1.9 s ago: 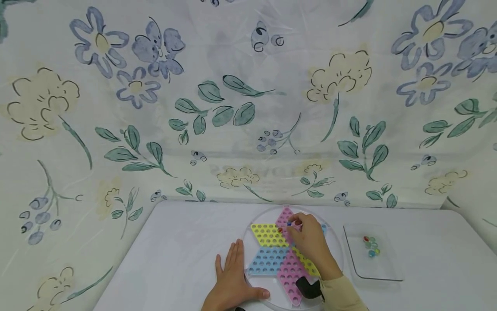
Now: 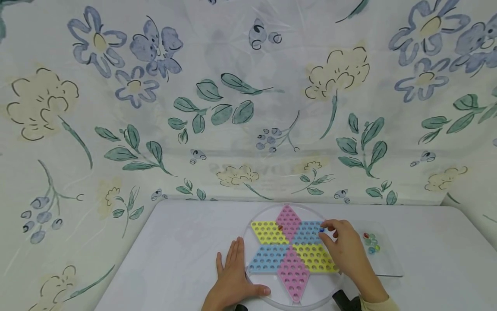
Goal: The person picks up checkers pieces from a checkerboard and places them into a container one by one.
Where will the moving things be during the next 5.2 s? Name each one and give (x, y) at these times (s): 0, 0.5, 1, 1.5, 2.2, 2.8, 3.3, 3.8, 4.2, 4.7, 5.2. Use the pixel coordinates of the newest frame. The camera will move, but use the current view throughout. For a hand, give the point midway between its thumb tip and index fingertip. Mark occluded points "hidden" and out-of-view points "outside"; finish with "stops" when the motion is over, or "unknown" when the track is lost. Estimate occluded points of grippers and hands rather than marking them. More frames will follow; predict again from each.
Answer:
blue glass marble: (322, 230) (334, 232) (345, 235) (352, 237) (358, 240) hidden hidden (379, 255) stops
right hand: (307, 229) (319, 232) (330, 234) (337, 235) (343, 238) (345, 235) (329, 229) (315, 226) (304, 224) (292, 222) (284, 221)

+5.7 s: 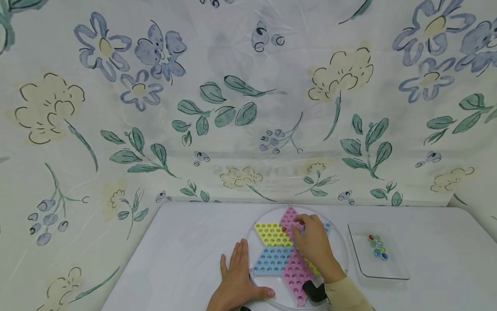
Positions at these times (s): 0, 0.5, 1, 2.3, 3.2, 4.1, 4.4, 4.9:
red glass marble: (284, 230) (284, 230) (283, 228) (284, 228) (285, 228) (290, 227) (294, 228) (301, 230)
right hand: (280, 223) (276, 223) (271, 224) (271, 229) (272, 228) (276, 229) (279, 229) (286, 231)

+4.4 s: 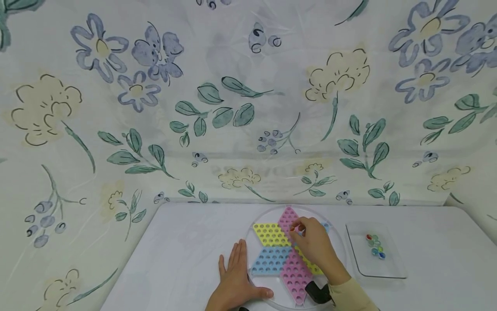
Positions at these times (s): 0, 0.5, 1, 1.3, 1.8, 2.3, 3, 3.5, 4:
red glass marble: (292, 228) (299, 230) (307, 231) (313, 233) (324, 238) (337, 243) (355, 245) (365, 246) (366, 247)
right hand: (277, 229) (284, 231) (291, 232) (297, 234) (309, 238) (321, 242) (339, 243) (347, 245) (352, 246)

